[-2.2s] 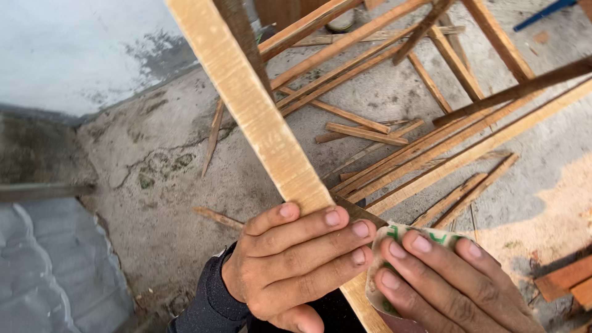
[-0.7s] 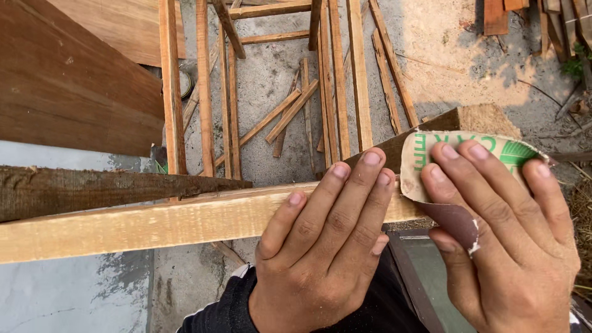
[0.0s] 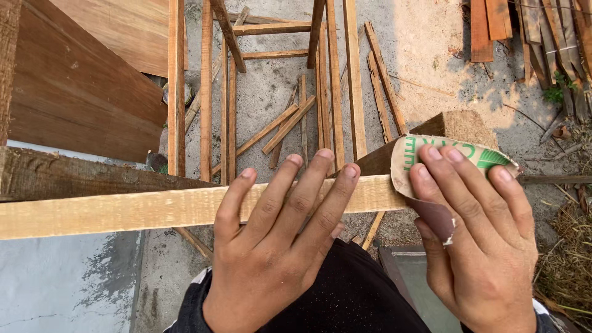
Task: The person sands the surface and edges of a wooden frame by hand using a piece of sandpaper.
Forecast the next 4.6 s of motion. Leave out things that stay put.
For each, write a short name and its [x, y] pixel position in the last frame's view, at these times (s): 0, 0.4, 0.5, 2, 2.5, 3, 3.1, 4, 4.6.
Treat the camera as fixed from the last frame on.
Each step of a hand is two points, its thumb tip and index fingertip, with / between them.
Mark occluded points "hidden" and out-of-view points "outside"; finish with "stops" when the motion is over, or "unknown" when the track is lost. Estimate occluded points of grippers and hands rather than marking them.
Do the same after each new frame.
sandpaper with green-printed backing: [449, 178] [407, 194] [396, 192] [381, 197] [365, 199] [406, 196] [377, 202] [378, 200] [356, 189]
left hand: [342, 217]/[350, 171] [336, 225]/[338, 175] [328, 226]/[336, 180] [304, 278]/[316, 202] [298, 251]/[318, 196] [299, 250]/[319, 197] [297, 247]/[316, 195] [310, 261]/[324, 212] [306, 229]/[308, 169]
right hand: [417, 211]/[416, 165] [347, 225]/[358, 162] [358, 211]/[363, 160] [355, 215]/[359, 176] [323, 224]/[337, 181] [357, 230]/[393, 183] [343, 215]/[386, 201] [356, 225]/[363, 176] [325, 212]/[335, 172]

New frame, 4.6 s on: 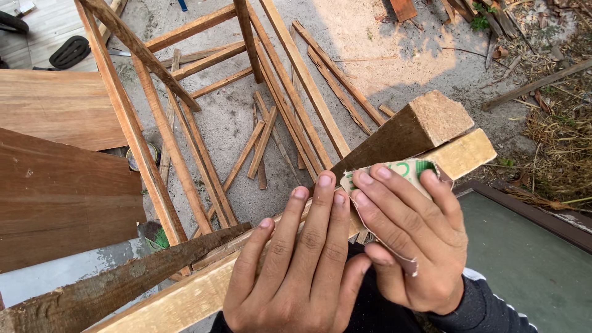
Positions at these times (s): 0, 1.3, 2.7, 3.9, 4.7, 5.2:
sandpaper with green-printed backing: [393, 199] [397, 205] [447, 168] [407, 205] [431, 185] [446, 163]
left hand: [362, 256]/[336, 197] [366, 257]/[343, 207] [368, 263]/[349, 218] [367, 262]/[347, 217] [375, 244]/[356, 214] [390, 224]/[366, 198]
right hand: [378, 235]/[362, 189] [381, 243]/[370, 201] [421, 217]/[401, 178] [392, 255]/[381, 217] [400, 251]/[374, 193] [420, 226]/[399, 161]

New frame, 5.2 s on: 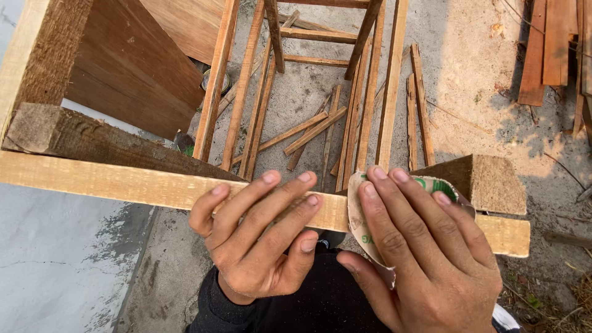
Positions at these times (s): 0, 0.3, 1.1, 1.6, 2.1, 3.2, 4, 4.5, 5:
sandpaper with green-printed backing: [402, 217] [395, 199] [347, 201] [379, 207] [355, 210] [406, 218] [449, 217] [442, 223] [440, 232]
left hand: [313, 232]/[316, 200] [277, 243]/[296, 179] [254, 247]/[288, 190] [262, 246]/[290, 193] [260, 237]/[288, 192] [318, 255]/[330, 207] [364, 271]/[369, 217] [377, 260]/[381, 208] [366, 262]/[371, 204]
right hand: [338, 254]/[365, 188] [328, 232]/[344, 171] [299, 216]/[320, 169] [321, 223]/[339, 175] [305, 238]/[324, 185] [362, 245]/[377, 200] [411, 261]/[410, 212] [406, 262]/[407, 212] [394, 265]/[401, 217]

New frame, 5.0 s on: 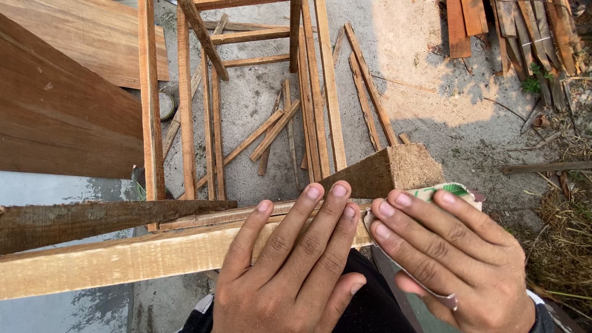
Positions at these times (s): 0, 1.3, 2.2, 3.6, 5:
sandpaper with green-printed backing: [424, 227] [389, 211] [314, 229] [323, 216] [294, 203]
left hand: [362, 279]/[350, 216] [284, 277]/[273, 212] [280, 300]/[264, 229] [267, 280]/[228, 205] [224, 271]/[206, 207]
right hand: [389, 272]/[382, 222] [346, 228]/[346, 191] [282, 245]/[281, 202] [289, 238]/[284, 195] [265, 252]/[250, 193]

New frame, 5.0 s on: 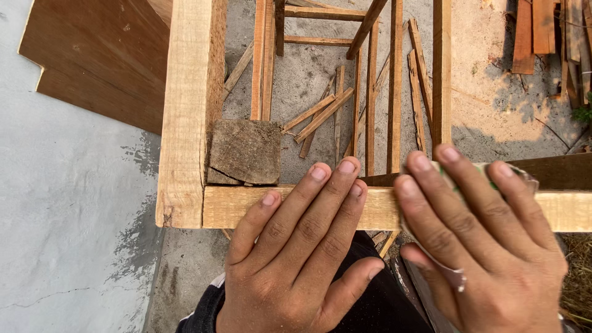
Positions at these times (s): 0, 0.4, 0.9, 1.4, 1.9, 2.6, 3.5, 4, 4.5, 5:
sandpaper with green-printed backing: [464, 203] [513, 207] [469, 195] [417, 214] [431, 219] [453, 218] [459, 217] [488, 226] [574, 228] [518, 229]
left hand: [381, 260]/[359, 191] [394, 248]/[370, 187] [390, 240]/[362, 183] [363, 273]/[343, 210] [342, 267]/[341, 211] [304, 253]/[296, 215] [345, 292]/[342, 208] [370, 294]/[376, 221] [401, 303]/[408, 229] [353, 305]/[382, 252]
right hand: [405, 246]/[408, 185] [449, 242]/[446, 176] [408, 231]/[414, 170] [355, 258]/[360, 191] [362, 257]/[372, 185] [388, 232]/[390, 176] [426, 234]/[431, 172] [467, 243]/[454, 186] [548, 242]/[524, 192] [491, 231]/[482, 181]

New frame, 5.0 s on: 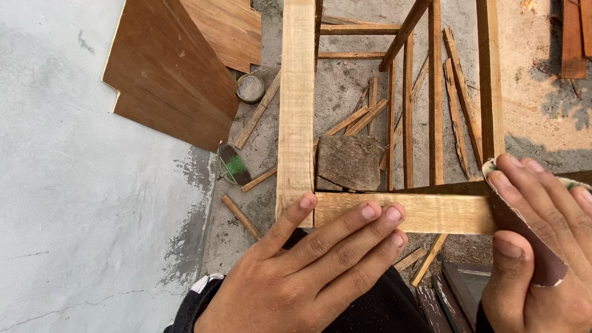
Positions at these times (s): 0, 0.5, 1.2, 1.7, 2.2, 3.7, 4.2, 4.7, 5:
sandpaper with green-printed backing: [532, 215] [426, 237] [413, 242] [377, 250] [326, 256] [271, 222] [279, 207] [276, 210] [286, 221]
left hand: [371, 287]/[398, 239] [304, 279]/[322, 224] [207, 271]/[301, 184] [229, 271]/[319, 191] [177, 232]/[284, 210] [211, 144]/[270, 148] [226, 129]/[266, 141] [227, 124]/[267, 142] [232, 133]/[274, 138]
right hand: [504, 215]/[497, 170] [396, 240]/[404, 197] [375, 241]/[383, 202] [328, 267]/[343, 220] [293, 260]/[315, 227] [227, 202]/[269, 193] [216, 202]/[260, 166] [217, 206]/[269, 176] [233, 204]/[287, 184]

